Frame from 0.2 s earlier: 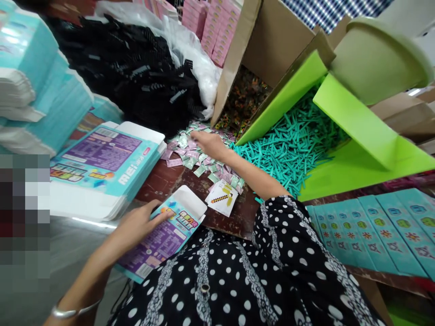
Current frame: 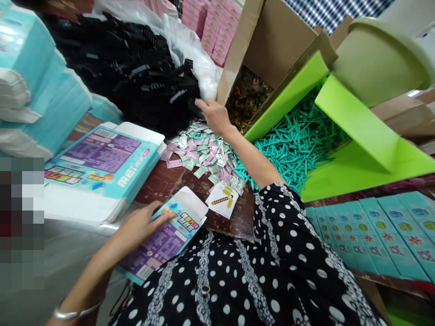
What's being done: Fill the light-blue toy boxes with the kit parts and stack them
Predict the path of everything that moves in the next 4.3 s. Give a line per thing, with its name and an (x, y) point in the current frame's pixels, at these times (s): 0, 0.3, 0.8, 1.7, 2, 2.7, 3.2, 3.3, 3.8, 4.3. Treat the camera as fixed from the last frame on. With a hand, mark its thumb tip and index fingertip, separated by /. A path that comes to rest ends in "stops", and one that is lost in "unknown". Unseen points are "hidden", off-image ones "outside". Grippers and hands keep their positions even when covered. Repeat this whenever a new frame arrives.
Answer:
light-blue toy box: (163, 237) (161, 236) (159, 234) (189, 216) (187, 218) (179, 220) (175, 221) (177, 219) (178, 217) (174, 215)
teal plastic tool: hidden hidden hidden hidden hidden (237, 173) (250, 161) (230, 169) hidden hidden
left hand: (174, 213)/(164, 213) (172, 212)/(164, 213) (168, 212)/(160, 211) (185, 199)/(173, 200) (184, 199)/(170, 202) unknown
right hand: (206, 109)/(197, 105) (198, 106)/(195, 108) (206, 106)/(198, 98) (208, 183)/(221, 169) (211, 185)/(213, 174) (242, 176)/(239, 172) (248, 164)/(247, 160) (241, 167)/(240, 162) (216, 133)/(213, 134) (225, 125)/(228, 115)

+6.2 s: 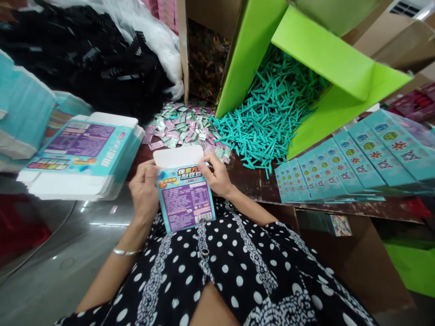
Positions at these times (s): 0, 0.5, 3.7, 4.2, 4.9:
light-blue toy box: (78, 148) (78, 148) hidden (152, 216) (159, 199)
left hand: (156, 167)/(159, 173) (172, 175)/(169, 168) unknown
right hand: (194, 167)/(200, 167) (187, 179)/(180, 170) (236, 172)/(239, 147) (188, 189)/(189, 184) (162, 221)/(162, 205)

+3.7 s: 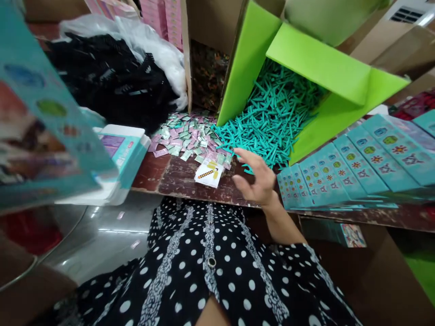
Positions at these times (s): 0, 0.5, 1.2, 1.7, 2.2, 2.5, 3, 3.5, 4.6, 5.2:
light-blue toy box: hidden (158, 215) (160, 204) (166, 191) (173, 201) (169, 206) (164, 206) (144, 181) (144, 220) (149, 218)
white pickaxe pattern card: (209, 173) (209, 173) (209, 173) (209, 173) (209, 173) hidden hidden hidden (206, 173) (215, 140)
right hand: (233, 177)/(234, 153) (185, 193)/(188, 188) (161, 223)/(162, 208) (178, 153)/(173, 139) (175, 165)/(185, 165) (160, 180)/(173, 174) (159, 177)/(157, 183) (178, 194)/(171, 161) (204, 187)/(208, 175) (222, 144)/(214, 142)

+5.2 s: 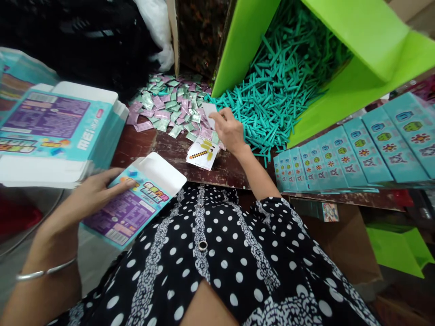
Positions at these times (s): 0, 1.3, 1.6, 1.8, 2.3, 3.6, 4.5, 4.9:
light-blue toy box: (135, 204) (133, 185) (129, 184) (127, 185) (118, 177) (131, 186) stops
white pickaxe pattern card: (210, 115) (160, 74) (126, 49) (138, 57) (168, 76) (159, 126) (159, 151) (126, 135)
small green sachet: hidden (159, 61) (128, 42) (139, 50) (168, 66) (164, 118) (125, 132) (103, 140)
black plastic grid: hidden hidden hidden hidden (145, 62) (151, 96) (161, 124) (167, 96)
left hand: (139, 180)/(133, 182) (142, 166)/(146, 173) (141, 167)/(147, 173) (140, 167)/(146, 173) (130, 159)/(129, 167) (165, 132)/(128, 108) (158, 144)/(146, 155) (122, 133)/(100, 144)
right hand: (218, 120)/(208, 118) (160, 63)/(161, 57) (130, 42)/(134, 46) (145, 51)/(143, 52) (163, 53)/(175, 52) (169, 120)/(171, 110) (172, 139)/(172, 123) (190, 103)/(196, 96)

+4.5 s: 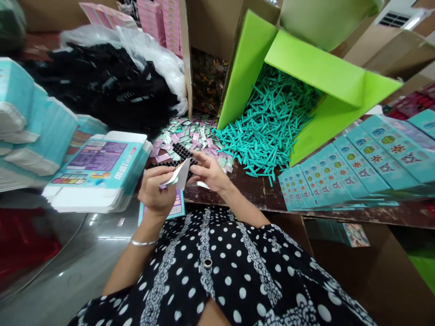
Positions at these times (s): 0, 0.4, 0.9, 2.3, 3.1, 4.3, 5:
light-blue toy box: (170, 206) (170, 206) (170, 206) (166, 196) (173, 188) (175, 190) (166, 178)
white pickaxe pattern card: (178, 175) (156, 165) (183, 177) (187, 140) (168, 154) hidden hidden
small green sachet: (155, 162) (140, 169) (178, 168) (196, 146) (180, 162) hidden hidden
black plastic grid: (180, 154) (185, 134) (184, 150) (177, 130) (181, 134) hidden hidden
left hand: (178, 169)/(168, 179) (153, 163)/(137, 173) (186, 173)/(172, 166) (161, 212)/(157, 207) (165, 207)/(159, 198) (158, 194)/(163, 185) (157, 178)/(159, 184)
right hand: (189, 165)/(188, 153) (202, 138)/(206, 132) (196, 158)/(194, 148) (193, 148)/(200, 143) (179, 164)/(190, 158) (226, 148)/(223, 150) (204, 111)/(203, 113)

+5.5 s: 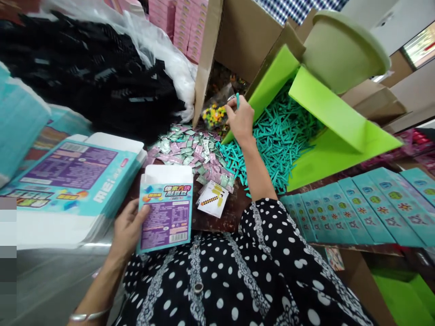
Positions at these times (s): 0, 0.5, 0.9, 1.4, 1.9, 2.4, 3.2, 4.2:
light-blue toy box: (165, 213) (181, 220) (188, 226) (192, 229) (201, 230) (201, 231) (198, 230) (196, 238)
teal plastic tool: (237, 101) (220, 151) (222, 180) (191, 191) (195, 194) (189, 195) hidden hidden
clear bag of colorful beads: (215, 112) (201, 191) hidden hidden hidden hidden hidden hidden
left hand: (151, 203)/(150, 200) (162, 219)/(161, 203) (172, 224)/(169, 208) (178, 225)/(173, 210) (188, 226)/(179, 204) (188, 224)/(180, 202) (186, 225)/(176, 200) (176, 208)/(162, 206)
right hand: (223, 103)/(223, 105) (193, 174)/(202, 173) (211, 153)/(212, 175) (198, 194)/(209, 197) (193, 189)/(185, 191) (193, 182)/(183, 187) (195, 187)/(196, 196) (215, 204)/(215, 201)

